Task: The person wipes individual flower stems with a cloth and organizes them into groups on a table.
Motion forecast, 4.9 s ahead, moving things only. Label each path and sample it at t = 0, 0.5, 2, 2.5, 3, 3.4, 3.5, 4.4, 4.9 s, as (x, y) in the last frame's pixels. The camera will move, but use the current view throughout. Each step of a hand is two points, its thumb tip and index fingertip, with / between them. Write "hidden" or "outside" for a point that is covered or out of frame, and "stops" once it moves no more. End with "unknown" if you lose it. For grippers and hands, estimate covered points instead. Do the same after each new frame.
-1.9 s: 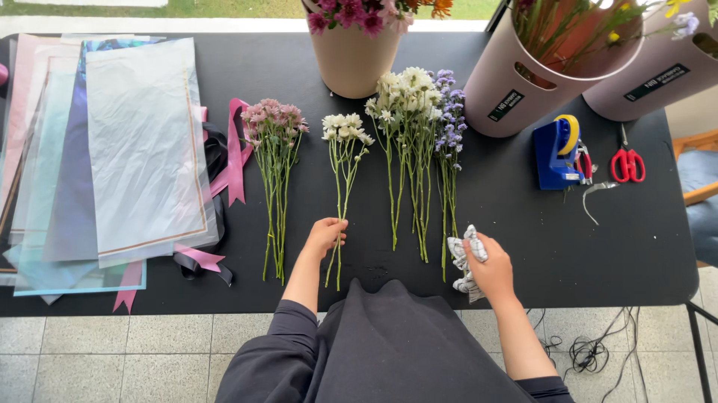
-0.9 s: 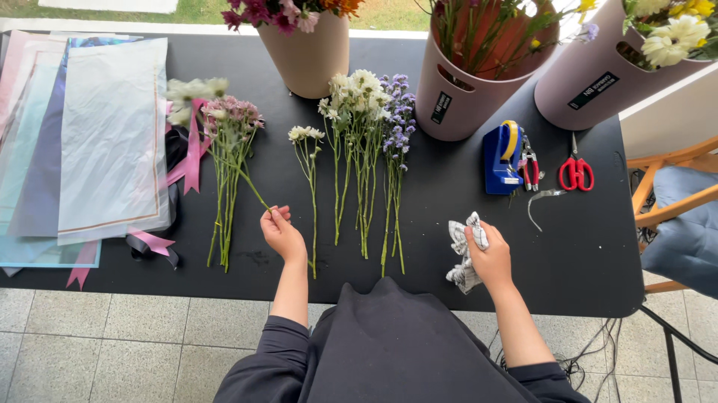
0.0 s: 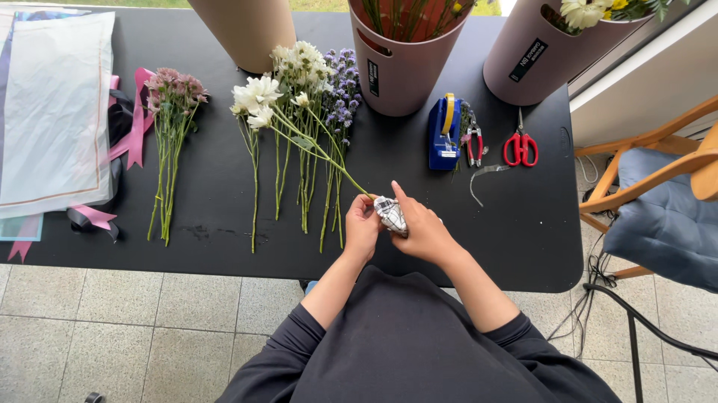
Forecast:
checkered cloth: (390, 215) (410, 230) (431, 222) (439, 226) (444, 218) (446, 218) stops
large white flower stem: (312, 146) (343, 145) (329, 195) (326, 191) (328, 190) stops
left hand: (384, 203)/(380, 201) (400, 209)/(399, 192) (383, 193)/(390, 193) (391, 202)/(391, 192) (384, 195)/(384, 191) (380, 194)/(380, 191) (381, 194)/(381, 191) (381, 192)/(380, 194) (387, 202)/(387, 199)
right hand: (395, 238)/(394, 183) (404, 231)/(414, 224) (437, 231)/(434, 216) (450, 235)/(440, 217) (455, 226)/(444, 207) (459, 228)/(447, 207) (461, 229)/(446, 207) (461, 229)/(446, 209) (464, 230)/(451, 209)

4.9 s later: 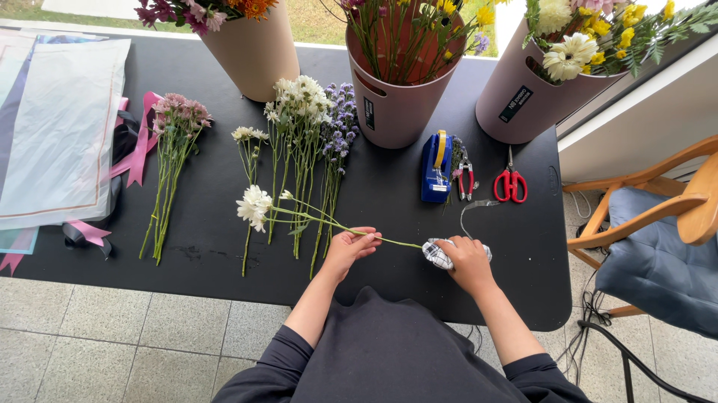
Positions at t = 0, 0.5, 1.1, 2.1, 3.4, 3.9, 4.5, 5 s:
checkered cloth: (439, 254) (445, 254) (469, 250) (456, 242) (413, 247) (410, 263) (423, 260) (424, 274)
large white flower stem: (322, 221) (324, 224) (327, 224) (336, 225) (332, 201) (335, 205) (323, 212) (328, 198)
left hand: (375, 234)/(375, 231) (373, 235)/(376, 232) (358, 224)/(361, 222) (378, 233)/(379, 228) (393, 234)/(393, 228) (396, 242)/(395, 237) (363, 226)/(365, 220) (394, 239)/(397, 234)
right hand: (451, 263)/(439, 243) (455, 261)/(442, 236) (483, 226)/(489, 224) (510, 220)/(479, 234) (416, 259)/(410, 230) (415, 268)/(410, 250) (432, 270)/(425, 252) (425, 274)/(423, 263)

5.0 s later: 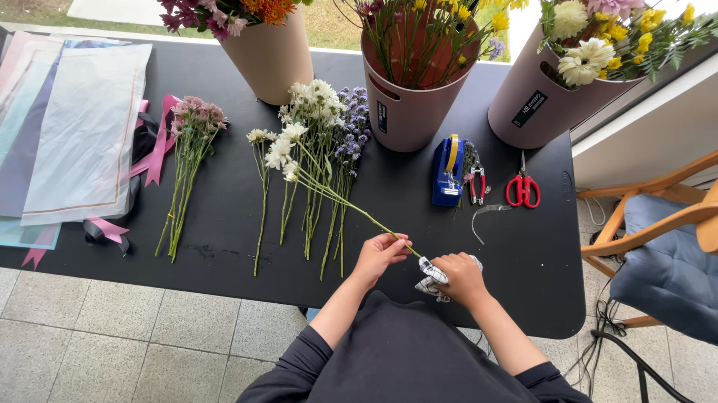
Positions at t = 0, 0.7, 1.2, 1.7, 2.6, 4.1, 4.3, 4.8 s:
checkered cloth: (434, 276) (443, 272) (404, 280) (357, 277) (302, 251) (317, 268) (322, 260) (374, 235)
large white flower stem: (339, 199) (308, 194) (303, 196) (342, 159) (313, 150) hidden hidden hidden
small white flower stem: (264, 199) (264, 199) (264, 199) (264, 199) (261, 190) (234, 159) (237, 163) (304, 164)
left hand: (405, 241)/(407, 236) (357, 221)/(360, 217) (354, 227)/(357, 221) (347, 226)/(347, 212) (270, 226)/(265, 216) (265, 197)/(266, 194) (267, 198)/(268, 194) (342, 210)/(342, 205)
right hand: (435, 277)/(433, 266) (444, 269)/(447, 256) (391, 264)/(392, 256) (342, 270)/(345, 259) (291, 232)/(302, 229) (308, 236)/(329, 235) (316, 223)/(338, 228) (400, 199)/(383, 201)

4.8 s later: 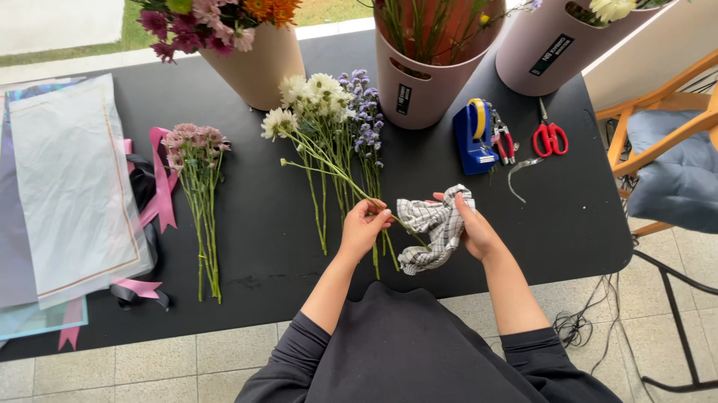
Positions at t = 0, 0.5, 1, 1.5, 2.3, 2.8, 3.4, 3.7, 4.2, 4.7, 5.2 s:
checkered cloth: (435, 231) (429, 239) (455, 239) (453, 227) (466, 223) (460, 224) (468, 226) (469, 226) (471, 227) (486, 219) (507, 220)
small white flower stem: (342, 176) (380, 157) (369, 189) (377, 195) (378, 208) (374, 206) (382, 206) (380, 204) (385, 189) (388, 190) (369, 196)
left hand: (388, 211)/(386, 205) (417, 205)/(418, 195) (429, 207)/(429, 202) (430, 206)/(423, 209) (431, 209)/(430, 205) (426, 207)/(420, 207) (433, 207)/(424, 212) (429, 206)/(421, 211) (416, 196)/(416, 194) (407, 190)/(407, 188) (384, 192)/(386, 190)
right hand: (458, 188)/(432, 193) (422, 228)/(423, 216) (450, 235)/(453, 228) (464, 233)/(460, 217) (475, 227)/(473, 215) (477, 232)/(469, 216) (486, 229)/(478, 217) (478, 218)/(476, 218) (481, 221)/(476, 219) (490, 215)/(484, 217) (515, 216)/(509, 212)

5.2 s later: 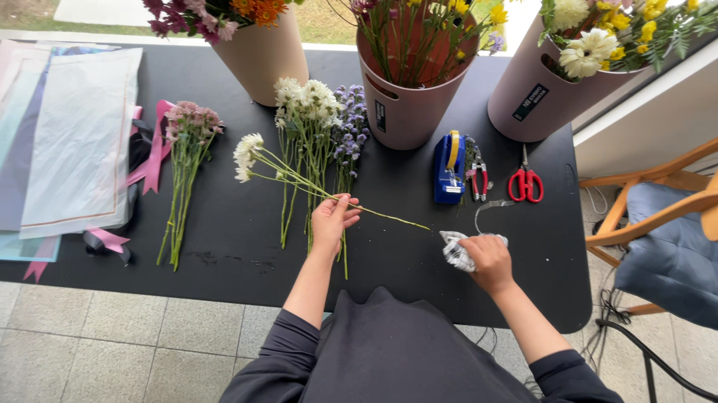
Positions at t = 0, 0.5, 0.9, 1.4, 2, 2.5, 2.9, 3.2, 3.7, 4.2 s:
checkered cloth: (460, 251) (505, 238) (508, 247) stops
small white flower stem: (328, 196) (333, 201) (338, 207) (319, 181) (319, 164) hidden hidden hidden hidden hidden
left hand: (346, 197)/(349, 196) (349, 201)/(354, 197) (357, 213)/(361, 209) (337, 210)/(340, 205) (288, 220)/(287, 207) (280, 222)/(288, 207) (267, 221)/(276, 206) (260, 222)/(268, 207) (248, 222)/(250, 211) (196, 215)/(176, 204)
right hand: (462, 246)/(458, 242) (478, 248)/(497, 230) (425, 243)/(426, 227) (346, 230)/(341, 233) (322, 194)/(318, 198) (299, 203)/(303, 193) (295, 203)/(304, 195) (289, 207)/(298, 195) (291, 215)/(298, 200) (284, 215)/(290, 199)

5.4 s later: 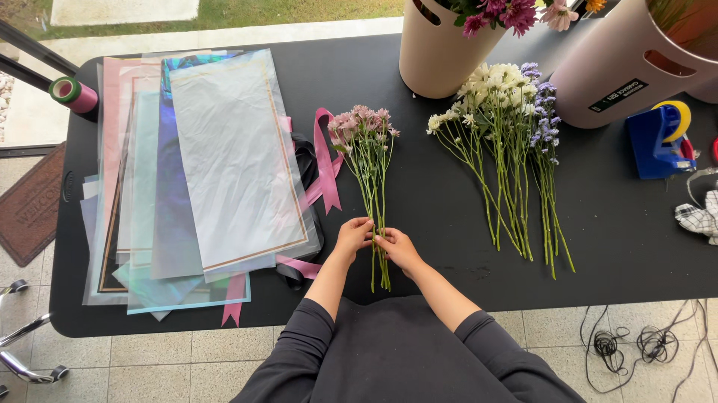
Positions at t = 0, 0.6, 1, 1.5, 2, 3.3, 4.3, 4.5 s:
pair of pink flower stems: (377, 188) (388, 169) (395, 154) (412, 155) (401, 191) (472, 234) (549, 213) (563, 209)
left hand: (373, 219)/(371, 220) (376, 227)/(372, 224) (379, 227)/(361, 217) (409, 228)/(394, 210) (436, 213)/(441, 210) (509, 230)/(514, 226) (589, 213)/(590, 210) (601, 209)/(602, 207)
right hand: (375, 236)/(378, 230) (405, 231)/(397, 227) (420, 228)/(412, 223) (439, 234)/(430, 227) (462, 248)/(454, 243) (579, 243)/(572, 239) (650, 238)/(638, 238) (664, 232)/(651, 230)

